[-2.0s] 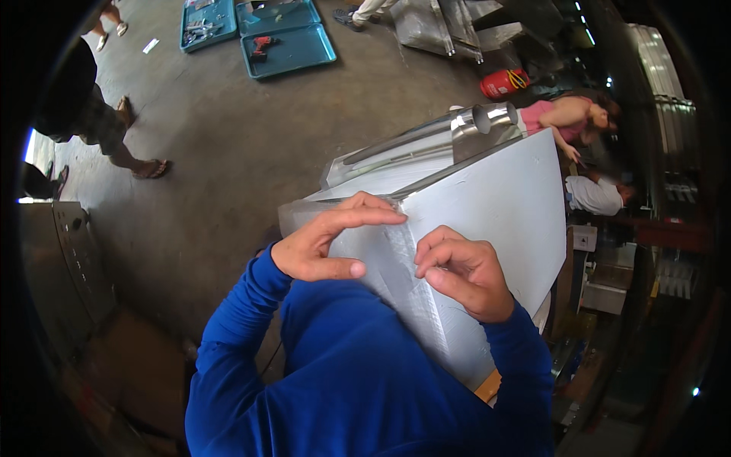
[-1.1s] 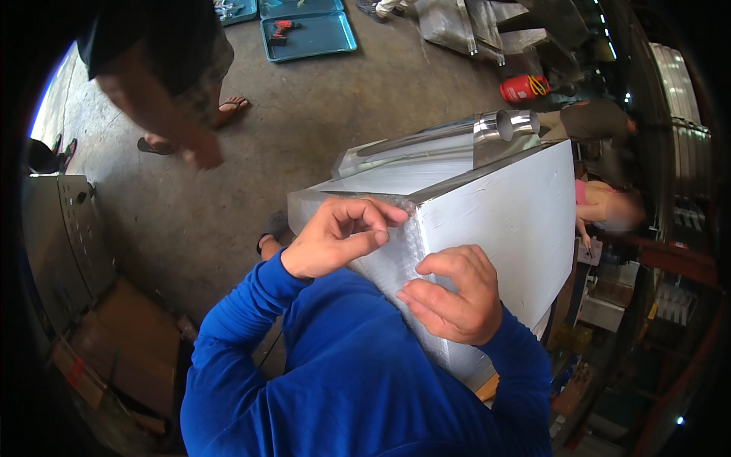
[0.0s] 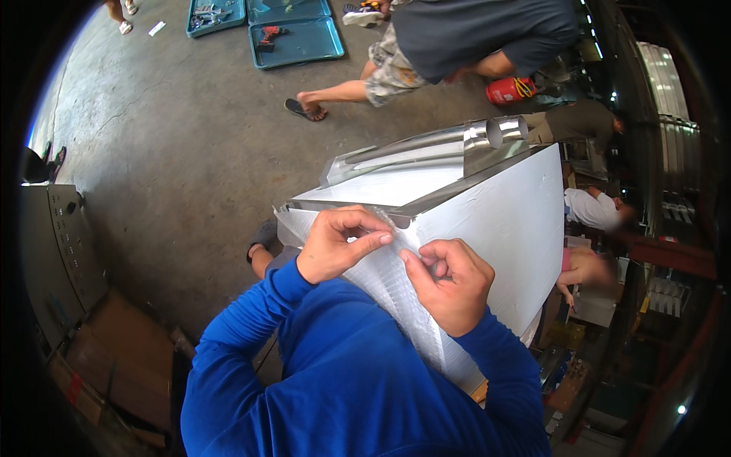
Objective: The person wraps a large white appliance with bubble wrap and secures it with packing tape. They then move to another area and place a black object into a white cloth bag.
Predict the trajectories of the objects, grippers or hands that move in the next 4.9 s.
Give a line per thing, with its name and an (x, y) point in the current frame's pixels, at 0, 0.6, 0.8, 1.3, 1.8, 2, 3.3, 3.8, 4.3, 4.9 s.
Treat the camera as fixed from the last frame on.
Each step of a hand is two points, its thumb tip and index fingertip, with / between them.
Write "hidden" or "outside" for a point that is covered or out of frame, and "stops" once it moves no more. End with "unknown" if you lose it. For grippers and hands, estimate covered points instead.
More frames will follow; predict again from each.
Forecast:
red packing tape dispenser: hidden hidden hidden hidden hidden hidden hidden (288, 411) (186, 417) (282, 357)
bubble wrap sheet: (386, 280) (388, 273) (394, 275) (405, 273) (396, 279) (397, 273) (369, 327) (351, 303) stops
left hand: (387, 242)/(386, 235) (400, 225)/(384, 195) (400, 233)/(384, 202) (406, 235)/(401, 214) (409, 248)/(394, 224) (406, 240)/(393, 216) (331, 220)/(356, 186) (242, 306)/(240, 298) (181, 345)/(188, 339) (261, 294)/(257, 292)
right hand: (409, 256)/(425, 258) (418, 239)/(434, 247) (424, 244)/(444, 249) (437, 227)/(454, 234) (443, 239)/(475, 202) (449, 246)/(469, 197) (373, 436)/(380, 438) (270, 402)/(306, 396) (190, 383)/(216, 369) (238, 353)/(266, 337)

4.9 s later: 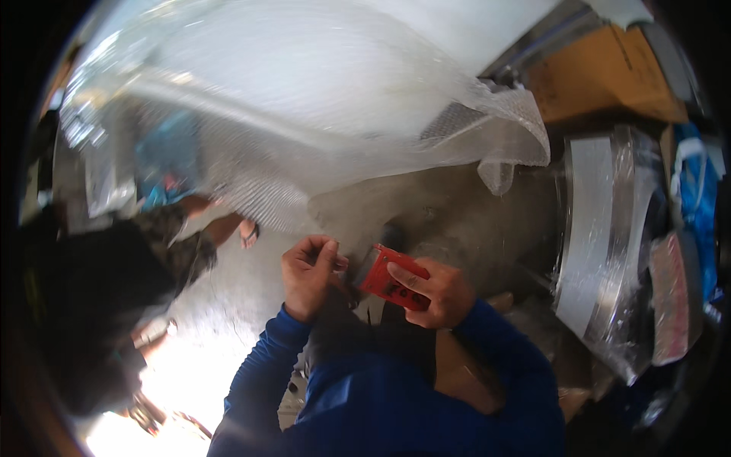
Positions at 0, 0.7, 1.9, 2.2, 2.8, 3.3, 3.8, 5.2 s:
red packing tape dispenser: (394, 278) (417, 198) (420, 211) stops
bubble wrap sheet: (308, 103) (308, 103) (379, 107) (400, 76) (330, 132) (333, 142) hidden (372, 82)
clear tape strip: (346, 265) (372, 211) (325, 166) (328, 154) (319, 162) (299, 210) (278, 154) (276, 114)
left hand: (334, 243)/(336, 245) (367, 213)/(362, 205) (324, 170)/(319, 168) (336, 156)/(331, 155) (326, 165)/(319, 161) (291, 207)/(285, 206) (285, 153)/(266, 155) (271, 112)/(269, 115)
right hand: (412, 306)/(391, 265) (410, 212)/(408, 195) (521, 130)/(520, 127) (532, 127)/(529, 125) (323, 138)/(317, 131) (325, 142)/(319, 137) unknown

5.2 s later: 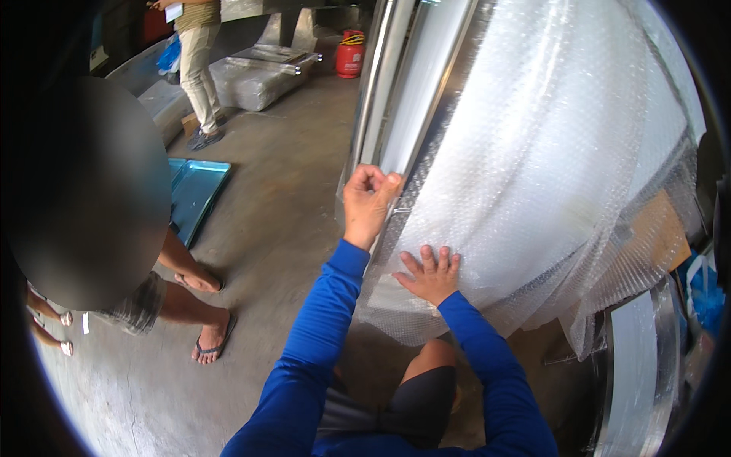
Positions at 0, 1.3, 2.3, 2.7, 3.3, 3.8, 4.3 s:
red packing tape dispenser: (455, 396) (455, 396) (456, 387) (474, 381) (320, 409) (316, 400) (321, 398)
bubble wrap sheet: (531, 189) (462, 255) (481, 262) stops
clear tape strip: (396, 183) (345, 293) (349, 298) hidden hidden hidden hidden
left hand: (396, 175)/(382, 181) (353, 299)/(343, 306) (353, 301)/(343, 301) (356, 338)/(360, 340) (308, 397)/(313, 400) (302, 391)/(309, 394) (304, 391)/(308, 393)
right hand: (396, 271)/(404, 253) (508, 300)/(523, 304) (446, 398)/(462, 387) (492, 393)/(491, 371) (352, 431)/(334, 392) (350, 422)/(324, 393) (349, 421)/(322, 390)

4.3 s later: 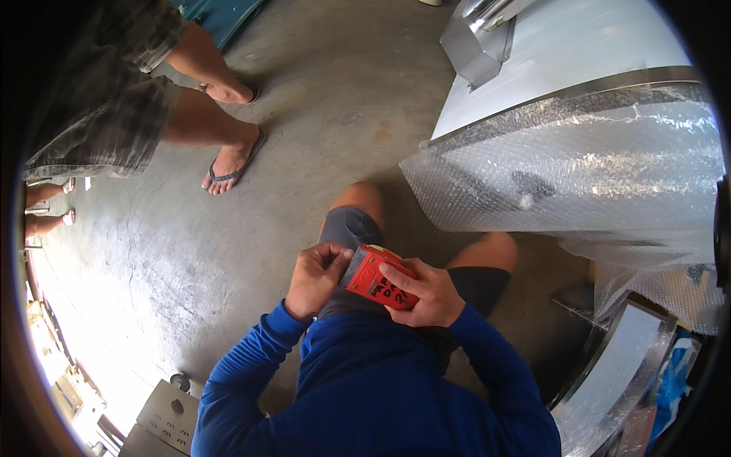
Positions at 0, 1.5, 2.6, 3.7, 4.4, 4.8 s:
bubble wrap sheet: (571, 171) (571, 171) (580, 223) (579, 227) (579, 226) (599, 180)
clear tape strip: (348, 249) (408, 199) (426, 153) (438, 157) (433, 153) hidden
left hand: (348, 253)/(349, 255) (416, 192)/(409, 183) (435, 172)/(424, 159) (446, 158)/(435, 150) (436, 143)/(436, 132) (426, 125)/(424, 119)
right hand: (394, 305)/(382, 264) (499, 287)/(495, 276) (457, 164)/(488, 179) (452, 169)/(482, 181) (454, 167)/(482, 179) (499, 235)/(497, 232)

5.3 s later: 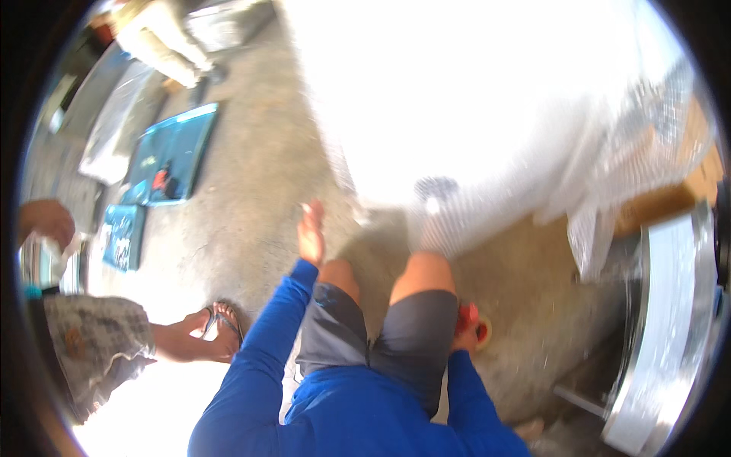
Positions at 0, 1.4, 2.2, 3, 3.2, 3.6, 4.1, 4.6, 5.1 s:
red packing tape dispenser: (473, 324) (358, 338) (360, 353) (373, 326) (349, 331) (357, 332) (360, 333) (364, 335) (656, 268)
bubble wrap sheet: (480, 126) (480, 126) (480, 126) (480, 126) (480, 126) (492, 77) (480, 54) (467, 38) (467, 38)
clear tape strip: hidden hidden hidden (310, 271) (277, 172) (317, 120) (313, 110) hidden hidden
left hand: (306, 207)/(315, 202) (275, 343)/(283, 337) (289, 342)/(294, 342) (283, 262)/(285, 255) (292, 179)/(276, 156) (330, 128)/(304, 116) (295, 114)/(308, 105) (303, 113)/(321, 105) (275, 144)/(271, 143)
right hand: (466, 329)/(478, 318) (349, 371)/(329, 323) (354, 372)/(322, 334) (367, 348)/(346, 318) (365, 358)/(346, 315) (369, 360)/(355, 314) (376, 362)/(362, 315) (380, 356)/(367, 308) (629, 323)/(651, 244)

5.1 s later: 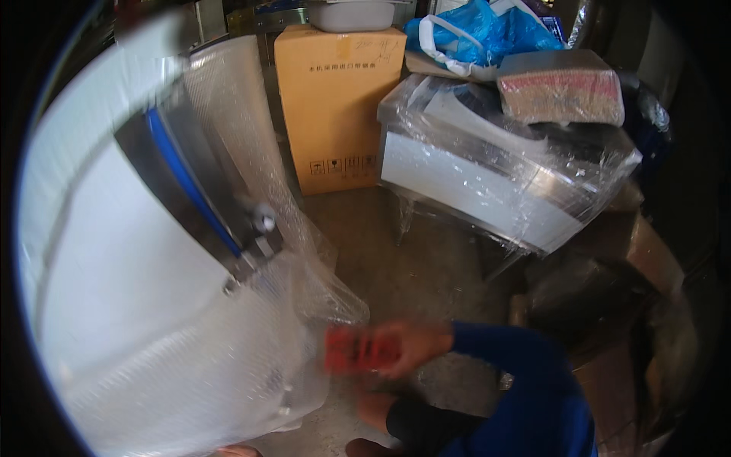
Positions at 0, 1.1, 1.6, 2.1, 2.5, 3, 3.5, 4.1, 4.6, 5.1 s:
red packing tape dispenser: (361, 350) hidden hidden hidden hidden (470, 98) stops
bubble wrap sheet: (206, 354) (281, 196) (278, 81) (271, 79) (231, 52) (237, 119) (205, 51) (171, 62) (142, 73) (145, 83)
large bubble wrap roll: (234, 126) (234, 126) (234, 126) (234, 126) (234, 126) (234, 126) (230, 129) (235, 134) (190, 136) (169, 149)
left hand: (217, 443)/(213, 440) (368, 447)/outside (536, 439)/(549, 455) (301, 151)/(288, 218) (239, 77)/(214, 83) (246, 34)/(187, 36) (225, 64)/(218, 73) (191, 75)/(187, 80) (161, 81)/(157, 84) (183, 78)/(177, 82)
right hand: (386, 370)/(352, 327) (313, 142)/(309, 146) (270, 56)/(269, 61) (271, 79)/(215, 87) (235, 59)/(228, 58) (225, 46)/(221, 42) (213, 68)/(204, 67) (194, 75)/(192, 86) (150, 94)/(152, 99) (139, 107)/(140, 113)

